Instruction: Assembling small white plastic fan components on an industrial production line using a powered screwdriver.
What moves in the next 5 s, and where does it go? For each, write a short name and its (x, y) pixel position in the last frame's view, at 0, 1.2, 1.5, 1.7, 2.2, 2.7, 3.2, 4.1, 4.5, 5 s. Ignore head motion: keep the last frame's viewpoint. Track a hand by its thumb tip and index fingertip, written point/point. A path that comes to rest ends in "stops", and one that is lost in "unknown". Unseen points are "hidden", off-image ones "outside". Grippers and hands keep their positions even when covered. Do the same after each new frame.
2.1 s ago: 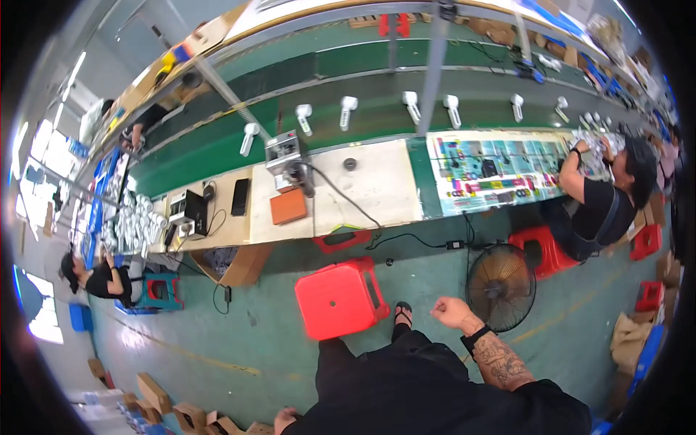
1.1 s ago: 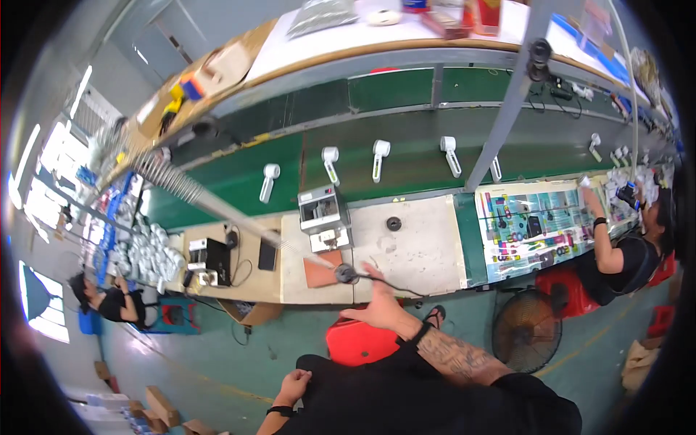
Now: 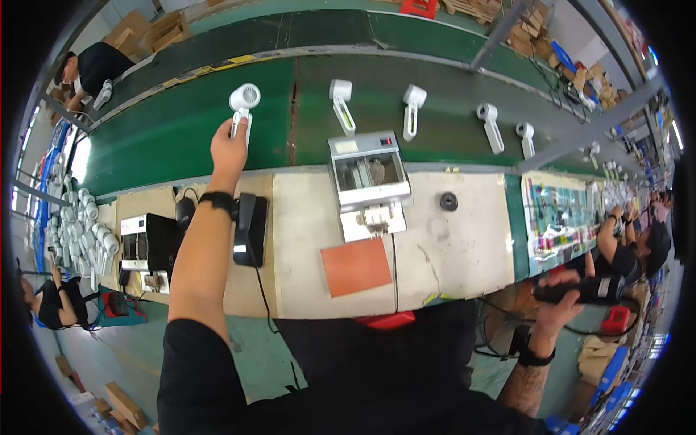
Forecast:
black electric screwdriver: (579, 290) (455, 238) (399, 223) (402, 222) (419, 236) (405, 244) (406, 219) (421, 257) (417, 266) (526, 260)
white plastic handheld fan: (242, 109) (387, 263) (371, 257) (371, 257) (373, 258) (369, 258) (371, 257) (372, 253) (364, 265) (252, 164)
left hand: (249, 126)/(245, 125) (380, 273)/(377, 254) (378, 271)/(374, 250) (378, 270)/(373, 249) (376, 270)/(373, 247) (376, 269)/(370, 248) (377, 268)/(372, 247) (375, 265)/(371, 242) (369, 276)/(372, 250) (239, 192)/(237, 173)
right hand: (581, 295)/(596, 257) (489, 261)/(437, 207) (428, 247)/(394, 197) (437, 246)/(397, 194) (454, 257)/(411, 203) (418, 271)/(396, 218) (430, 239)/(396, 185) (440, 284)/(412, 227) (432, 278)/(409, 237) (552, 288)/(526, 240)

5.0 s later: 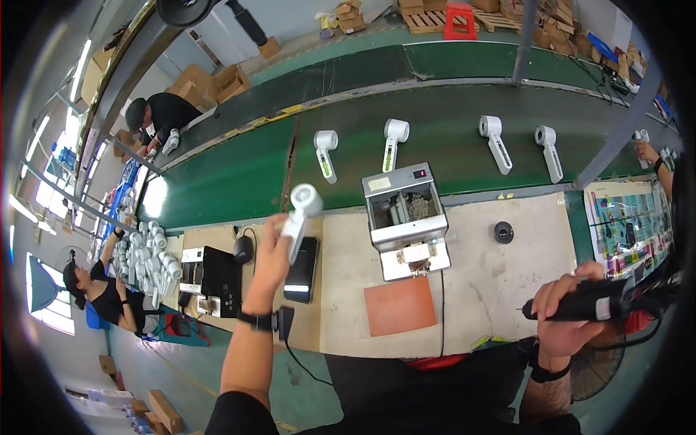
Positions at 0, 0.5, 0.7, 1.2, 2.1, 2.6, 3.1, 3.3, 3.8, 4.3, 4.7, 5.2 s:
black electric screwdriver: (580, 301) (582, 314) (578, 313) (535, 319) (511, 321) (499, 322) (538, 292) (566, 292) (449, 256) (444, 262) (466, 271) (456, 275)
white plastic handheld fan: (299, 214) (293, 156) (272, 173) stops
white plastic handheld fan: (325, 153) (325, 153) (311, 144) (308, 258) (432, 318) (426, 316) (424, 318) (434, 321) (431, 306) (423, 304) stops
left hand: (291, 240)/(289, 222) (331, 161)/(312, 169) (317, 158)/(302, 164) (316, 254)/(303, 237) (415, 318)/(417, 302) (424, 321)/(413, 300) (418, 316)/(416, 298) (424, 320)/(428, 310) (422, 314)/(428, 299) (430, 317)/(423, 295) stops
right hand: (612, 331)/(585, 272) (595, 338)/(584, 284) (589, 338)/(580, 283) (551, 351)/(530, 282) (454, 332)/(480, 301) (448, 333)/(470, 303) (500, 313)/(526, 254) (586, 332)/(567, 216) (458, 297)/(433, 220) (452, 291)/(433, 230) (480, 307)/(454, 238) (448, 311)/(440, 251)

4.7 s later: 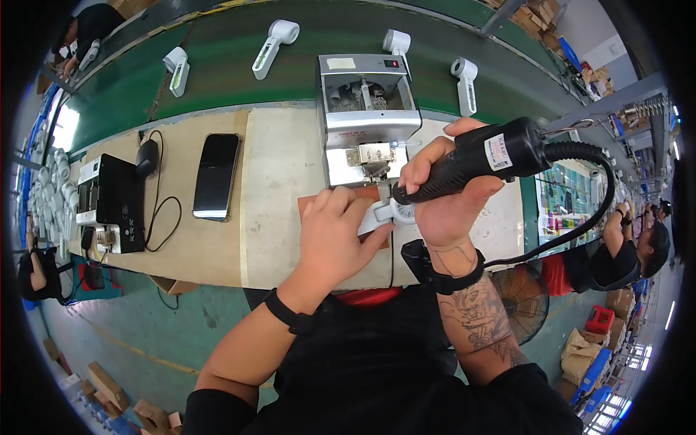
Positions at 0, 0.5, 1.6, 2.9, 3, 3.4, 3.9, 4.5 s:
black electric screwdriver: (473, 161) (459, 165) (449, 139) (494, 198) (494, 198) (492, 196) (489, 194) (473, 217)
white plastic handheld fan: (384, 214) (380, 216) (377, 211) (374, 201) (374, 201) (385, 202) (387, 202) (381, 208)
right hand: (507, 197)/(446, 128) (467, 200)/(425, 142) (472, 188)/(426, 113) (537, 243)/(461, 153) (537, 243)/(460, 153) (526, 241)/(463, 157) (519, 233)/(459, 157) (478, 264)/(444, 184)

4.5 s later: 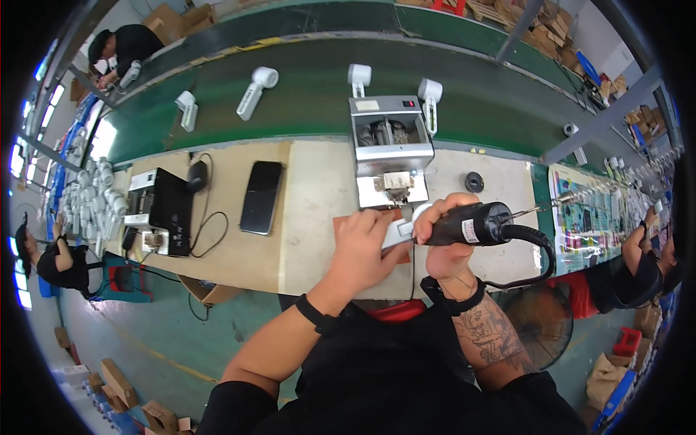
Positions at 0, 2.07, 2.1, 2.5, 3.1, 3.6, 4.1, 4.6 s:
black electric screwdriver: (465, 225) (552, 231) (553, 224) (503, 156) (465, 171) (460, 183) (446, 173) (466, 181)
white plastic handheld fan: (402, 228) (278, 98) stops
white plastic handheld fan: (257, 91) (289, 155) (310, 184) (414, 226) (400, 228) stops
left hand: (402, 245)/(401, 215) (274, 146)/(275, 137) (293, 178)/(296, 163) (396, 240)/(400, 230) (401, 248)/(398, 222) stops
right hand: (466, 260)/(445, 202) (576, 258)/(553, 208) (581, 256)/(553, 196) (537, 189)/(472, 121) (489, 195)/(444, 151) (474, 205)/(438, 165) (459, 201)/(425, 156) (488, 205)/(443, 157)

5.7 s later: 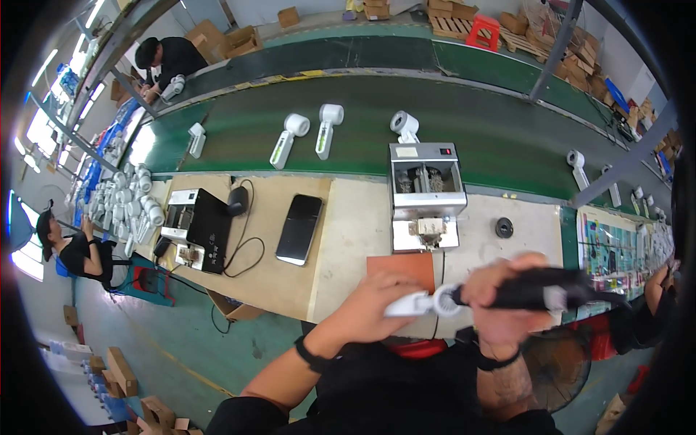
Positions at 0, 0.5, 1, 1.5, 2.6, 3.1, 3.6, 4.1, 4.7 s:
black electric screwdriver: (527, 290) (559, 300) (567, 309) (543, 297) (523, 299) (535, 292) (567, 253) (487, 216) (493, 243)
white plastic handheld fan: (426, 303) (339, 141) (325, 137) stops
white plastic handheld fan: (327, 128) (327, 128) (320, 115) (345, 154) (461, 318) (457, 294) (446, 297) (437, 288) (428, 283)
left hand: (412, 314)/(421, 288) (332, 168)/(336, 153) (324, 130)/(313, 133) (328, 179)/(320, 162) (421, 289)/(422, 265) (435, 285)/(434, 263) (420, 291)/(425, 281) (418, 295)/(431, 286) (426, 295)/(426, 275)
right hand: (554, 326)/(515, 263) (576, 324)/(556, 277) (579, 331)/(564, 286) (561, 320)/(537, 267) (456, 315)/(488, 256) (489, 291)/(512, 253) (595, 304)/(544, 201) (499, 240)/(468, 195) (511, 269)/(476, 219)

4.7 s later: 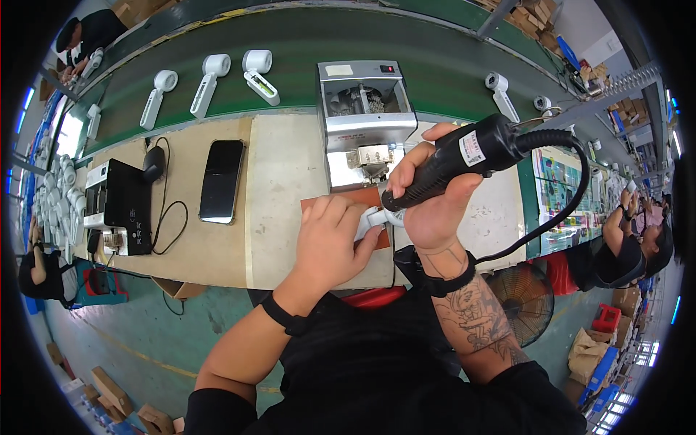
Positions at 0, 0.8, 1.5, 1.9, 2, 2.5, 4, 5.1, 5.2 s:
black electric screwdriver: (455, 162) (461, 133) (471, 181) (455, 202) (455, 202) (578, 263) (550, 199) (448, 136) (452, 137)
white plastic handheld fan: (377, 217) (378, 211) (376, 213) (375, 214) (375, 214) (350, 250) (249, 65) stops
white plastic handheld fan: (259, 76) (259, 76) (259, 76) (259, 76) (259, 76) (259, 76) (355, 230) (380, 210) (380, 209)
left hand: (374, 232)/(371, 210) (375, 231)/(369, 209) (377, 231)/(371, 208) (379, 232)/(372, 210) (379, 233)/(372, 210) (336, 275)/(330, 239) (326, 235)/(332, 214) (378, 234)/(373, 208) (378, 234)/(373, 207)
right hand: (485, 192)/(426, 136) (484, 171)/(426, 97) (504, 220)/(437, 149) (467, 239)/(425, 174) (459, 246)/(421, 177) (610, 311)/(575, 209) (590, 238)/(534, 154) (466, 172)/(416, 112) (468, 173)/(419, 114)

